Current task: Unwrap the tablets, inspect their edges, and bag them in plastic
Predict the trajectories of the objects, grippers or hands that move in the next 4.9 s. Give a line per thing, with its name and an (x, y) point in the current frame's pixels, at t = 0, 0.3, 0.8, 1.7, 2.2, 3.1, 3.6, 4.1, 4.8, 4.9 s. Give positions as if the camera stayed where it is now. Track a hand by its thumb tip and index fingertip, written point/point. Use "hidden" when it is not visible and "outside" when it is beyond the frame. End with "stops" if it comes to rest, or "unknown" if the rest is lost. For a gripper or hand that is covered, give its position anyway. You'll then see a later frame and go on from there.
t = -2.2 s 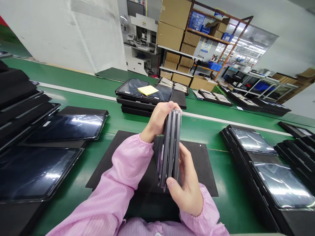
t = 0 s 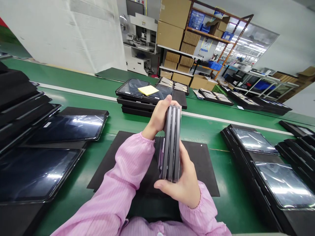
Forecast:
stack of three plastic-wrapped gray tablets: (170, 144) (170, 142) (174, 141) (176, 151) (178, 155) (174, 166) (176, 166) (184, 155) (187, 157) (187, 155)
left hand: (171, 89)/(178, 115) (170, 88)/(178, 115) (170, 88)/(179, 114) (183, 96)/(182, 121) (190, 102)/(187, 127) (191, 117)/(185, 136) (193, 116)/(186, 135) (198, 104)/(190, 129) (195, 103)/(193, 129) (196, 102)/(193, 129)
right hand: (150, 183)/(174, 136) (147, 185)/(174, 135) (159, 172)/(177, 133) (173, 179)/(179, 142) (174, 173)/(182, 149) (173, 184)/(178, 161) (174, 182)/(179, 161) (182, 170)/(186, 153) (193, 162)/(189, 155) (196, 158)/(190, 156)

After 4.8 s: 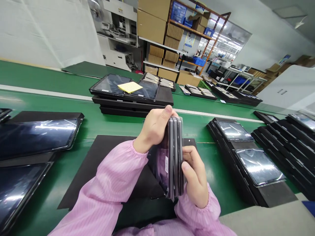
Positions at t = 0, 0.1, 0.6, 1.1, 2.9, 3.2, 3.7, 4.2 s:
stack of three plastic-wrapped gray tablets: (171, 157) (172, 155) (175, 149) (173, 144) (176, 141) (175, 142) (174, 142) (173, 145)
left hand: (175, 100)/(177, 127) (176, 99)/(177, 127) (179, 98)/(178, 124) (175, 96)/(176, 119) stops
right hand: (179, 162)/(175, 155) (181, 157)/(176, 155) (186, 150)/(180, 151) (186, 153)/(178, 145) (187, 146)/(167, 146) (184, 158)/(167, 147) (184, 154)/(166, 145) (182, 157)/(167, 144)

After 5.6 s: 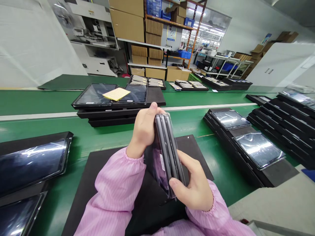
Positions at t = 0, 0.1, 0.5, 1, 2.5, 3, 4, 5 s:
stack of three plastic-wrapped gray tablets: (165, 154) (165, 154) (166, 155) (168, 155) (183, 162) (181, 160) (180, 166) (177, 164)
left hand: (161, 96)/(166, 124) (161, 97)/(166, 124) (163, 97)/(167, 125) (163, 97)/(167, 125) (178, 115)/(181, 134) (175, 110)/(177, 132) (180, 114)/(179, 136) (178, 108)/(178, 131)
right hand: (169, 178)/(162, 149) (169, 179)/(162, 149) (169, 181)/(160, 149) (176, 171)/(163, 148) (190, 149)/(171, 149) (190, 143)/(168, 147) (192, 141)/(179, 159) (180, 158)/(167, 138)

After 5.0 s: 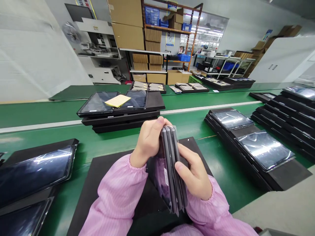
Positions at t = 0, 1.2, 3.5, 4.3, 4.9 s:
stack of three plastic-wrapped gray tablets: (169, 168) (168, 178) (143, 159) (141, 165) (138, 160)
left hand: (167, 113)/(172, 135) (172, 117)/(173, 142) (126, 100)/(139, 114) (122, 97)/(141, 117) (111, 95)/(137, 113)
right hand: (173, 162)/(160, 142) (166, 171)/(160, 148) (158, 217)/(146, 163) (159, 214)/(143, 168) (162, 203)/(144, 162)

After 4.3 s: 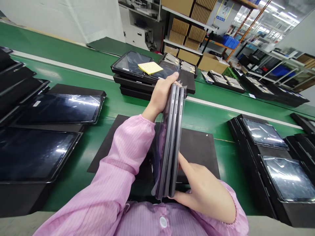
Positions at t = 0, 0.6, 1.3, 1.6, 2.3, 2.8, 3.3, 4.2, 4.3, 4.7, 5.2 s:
stack of three plastic-wrapped gray tablets: (169, 141) (168, 135) (174, 132) (175, 134) (183, 145) (182, 149) (182, 150) (188, 163) stops
left hand: (175, 60)/(181, 93) (168, 52)/(182, 86) (174, 62)/(185, 79) (177, 61)/(186, 83) (200, 69)/(201, 97) (202, 70)/(193, 95) (202, 94)/(192, 97) (204, 148)/(215, 113) (205, 145)/(215, 112) (200, 145)/(215, 111) (189, 146)/(214, 112)
right hand: (169, 189)/(169, 144) (173, 181)/(172, 139) (181, 181)/(174, 138) (175, 197)/(175, 141) (166, 184)/(172, 140) (162, 179)/(171, 148) (159, 176)/(172, 134) (202, 131)/(204, 105) (203, 130)/(205, 104) (199, 131)/(204, 103) (193, 138)/(210, 105)

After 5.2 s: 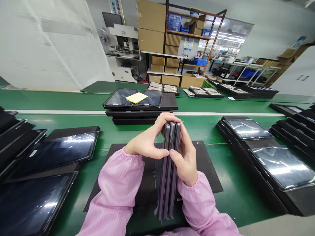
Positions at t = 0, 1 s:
left hand: (169, 155)/(180, 124) (180, 150)/(185, 131)
right hand: (169, 148)/(176, 119) (184, 140)/(182, 129)

